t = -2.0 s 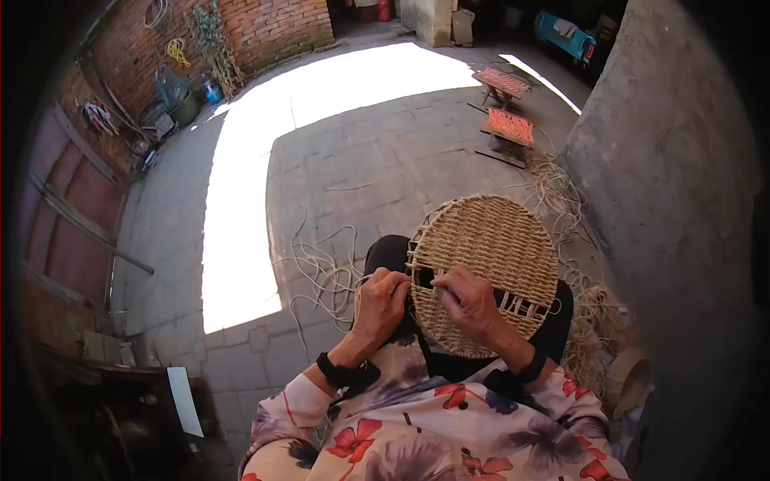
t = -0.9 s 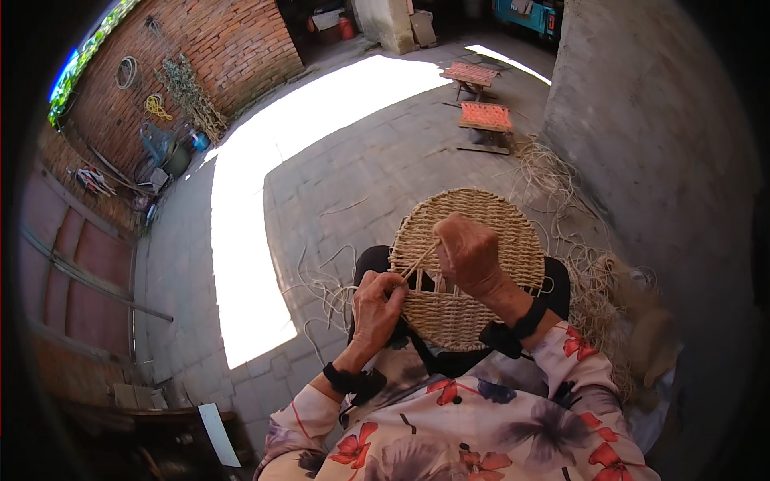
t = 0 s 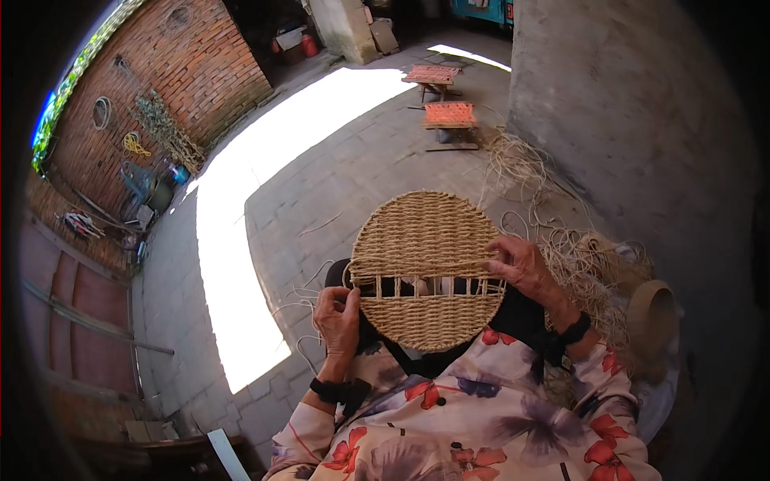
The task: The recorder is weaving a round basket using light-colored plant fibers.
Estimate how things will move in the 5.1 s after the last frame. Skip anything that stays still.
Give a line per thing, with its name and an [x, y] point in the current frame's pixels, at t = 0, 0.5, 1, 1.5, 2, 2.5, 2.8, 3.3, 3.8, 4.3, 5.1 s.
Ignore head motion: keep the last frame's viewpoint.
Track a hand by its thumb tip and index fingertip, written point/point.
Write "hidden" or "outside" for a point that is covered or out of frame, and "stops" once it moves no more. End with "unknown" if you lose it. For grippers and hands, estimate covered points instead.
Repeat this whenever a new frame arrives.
light fiber weaving strand: [421, 265] [371, 257] [254, 213] [342, 287] [339, 296] [378, 291] [406, 289] [391, 282] [399, 280] [390, 279] [403, 284]
left hand: [354, 292]/[348, 296] [356, 299]/[352, 296] [358, 297]/[358, 298] [365, 298]/[366, 297] [372, 298]/[373, 301] [370, 300]/[368, 302] [385, 295]/[381, 289] [384, 285]/[379, 278] [388, 284]/[386, 282] [382, 289]/[384, 281] [373, 304]/[372, 296]
right hand: [488, 266]/[492, 255] [470, 267]/[470, 261] [331, 250]/[307, 232] [383, 293]/[382, 288] [365, 284]/[364, 279] [404, 286]/[399, 281] [429, 276]/[429, 277] [398, 277]/[395, 273] [410, 289]/[406, 277] [406, 291]/[387, 263] [439, 274]/[438, 273]

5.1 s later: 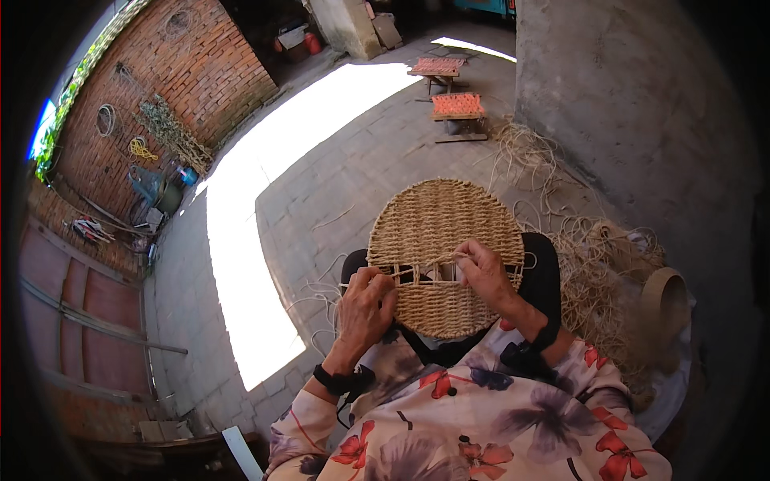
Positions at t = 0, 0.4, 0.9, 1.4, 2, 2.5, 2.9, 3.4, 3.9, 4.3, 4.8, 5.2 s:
light fiber weaving strand: [421, 271] [435, 266] [450, 269] [439, 269] [442, 267] [455, 269] [482, 263] [461, 269] [469, 265] [452, 269] [459, 271] [477, 270]
left hand: [392, 292]/[391, 283] [395, 287]/[397, 280] [433, 275]/[431, 269] [419, 278]/[422, 272] [423, 276]/[424, 273] [415, 272]/[417, 266] [444, 262]/[445, 260] [449, 274]/[448, 272] [452, 271]/[456, 269] [443, 266]/[447, 262] [453, 273]/[456, 264] [463, 272]/[469, 269]
right hand: [457, 259]/[456, 259] [487, 260]/[485, 270] [472, 268]/[476, 264] [457, 272]/[455, 261] [463, 270]/[456, 258] [487, 275]/[490, 262] [520, 260]/[524, 263] [470, 268]/[476, 264] [477, 275]/[480, 265] [467, 287]/[466, 279] [461, 281]/[467, 279] [488, 272]/[490, 266]

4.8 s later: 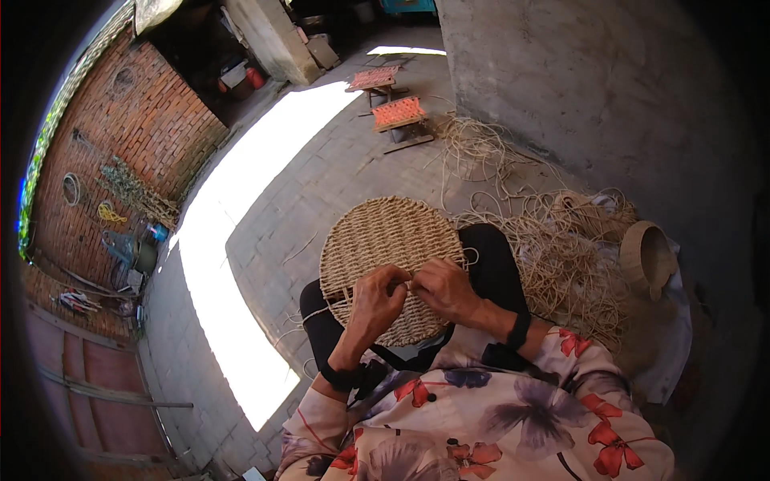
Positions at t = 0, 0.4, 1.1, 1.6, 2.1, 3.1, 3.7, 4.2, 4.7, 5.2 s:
round woven basket: [392, 269] [390, 268] [389, 270] [392, 270] [391, 270] [391, 269] [390, 270] [394, 268] [408, 267] [399, 268]
light fiber weaving strand: [409, 283] [428, 277] [416, 276] [421, 284] [415, 282] [429, 276] [422, 280] [464, 268] [449, 262] [448, 259]
left hand: [403, 286]/[404, 277] [416, 283]/[421, 278] [411, 284]/[420, 259] [375, 301]/[374, 296] [394, 298]/[392, 290] [409, 283]/[408, 282] [393, 302]/[391, 297] [408, 287]/[410, 277] [426, 263]/[425, 261] [434, 277]/[432, 276]
right hand: [415, 292]/[420, 288] [439, 277]/[440, 271] [426, 282]/[429, 275] [457, 275]/[469, 276] [434, 279]/[442, 275] [440, 267]/[449, 266] [450, 273]/[457, 267] [505, 250]/[513, 248] [464, 247]/[469, 241] [456, 248]/[462, 248]

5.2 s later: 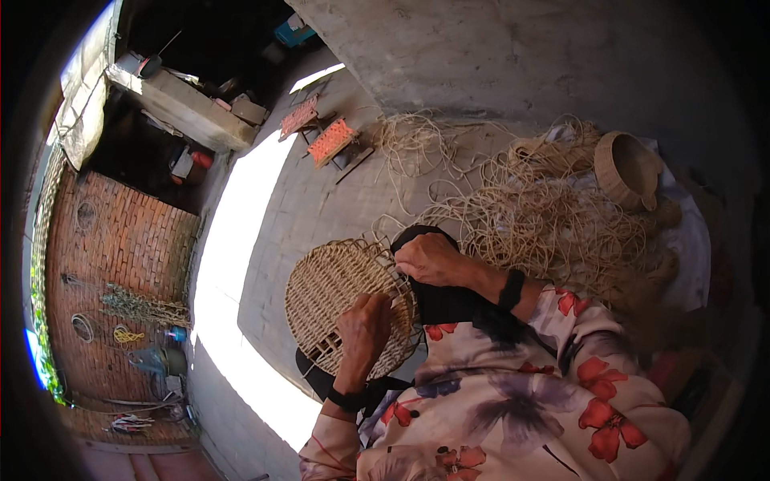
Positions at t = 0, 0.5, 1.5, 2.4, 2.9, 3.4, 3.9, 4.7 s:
light fiber weaving strand: [396, 280] [396, 279] [408, 285] [448, 263] [440, 271] [420, 281] [498, 236] [440, 285]
left hand: [387, 303]/[386, 303] [397, 303]/[398, 302] [402, 302]/[401, 281] [383, 350]/[385, 340] [390, 347]/[392, 337] [392, 345]/[394, 337] [393, 344]/[394, 336] [373, 331]/[370, 319]
right hand: [398, 267]/[407, 263] [392, 270]/[401, 267] [422, 298]/[424, 291] [477, 242]/[480, 239] [457, 258]/[460, 254] [436, 274]/[429, 266] [558, 172]/[556, 165] [467, 242]/[458, 235]

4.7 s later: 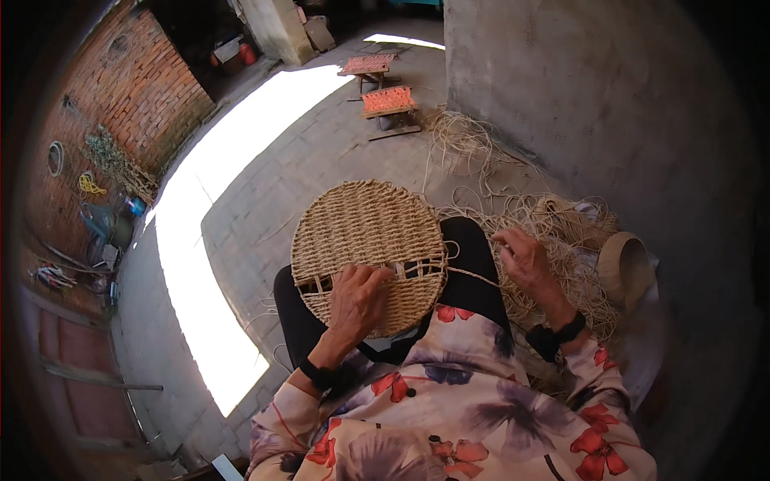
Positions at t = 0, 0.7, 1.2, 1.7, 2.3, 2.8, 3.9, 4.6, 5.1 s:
light fiber weaving strand: [470, 274] [448, 272] [445, 270] [474, 268] [450, 258] [439, 263] [454, 263] [351, 274] [400, 268]
left hand: [382, 289]/[387, 275] [417, 282]/[426, 271] [428, 281]/[430, 272] [414, 264]/[402, 265] [419, 267]/[419, 261] [418, 270]/[421, 266] [401, 265]/[395, 264] [337, 274]/[340, 265] [383, 273]/[384, 256]
right hand: [504, 250]/[500, 241] [457, 276]/[462, 262] [457, 273]/[461, 276] [449, 331]/[440, 319] [435, 298]/[435, 288] [448, 273]/[450, 271] [472, 235]/[474, 225] [366, 282]/[353, 272] [412, 267]/[418, 267]

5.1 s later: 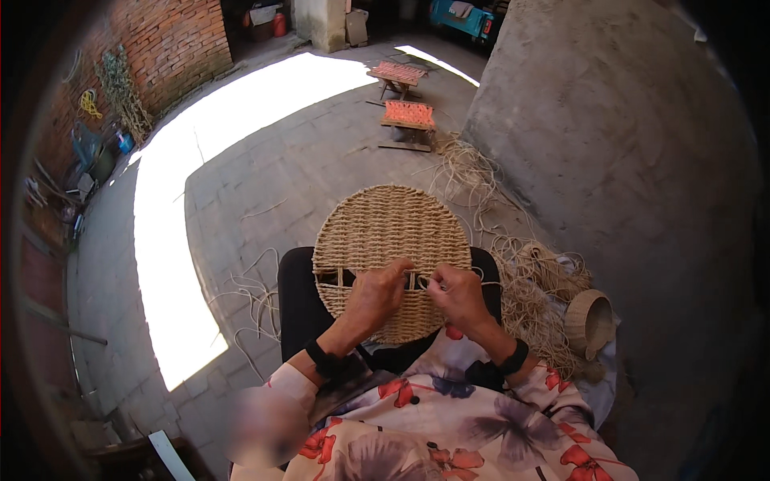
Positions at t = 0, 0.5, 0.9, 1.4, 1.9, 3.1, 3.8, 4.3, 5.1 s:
light fiber weaving strand: [420, 279] [420, 278] [378, 279] [362, 269] [387, 275] [310, 276] [350, 275] [348, 274] [341, 278]
left hand: [402, 281]/[408, 264] [405, 287]/[424, 257] [344, 278]/[345, 256] [330, 254]/[333, 237] [368, 280]/[373, 263] [268, 271]/[267, 255] [335, 275]/[335, 268] [342, 279]/[339, 279] [317, 278]/[305, 277]
right hand: [431, 281]/[436, 282] [418, 281]/[421, 283] [460, 252]/[461, 249] [381, 277]/[375, 260] [402, 277]/[409, 277] [420, 248]/[416, 237] [363, 279]/[369, 278] [353, 279]/[348, 284] [493, 265]/[489, 260]

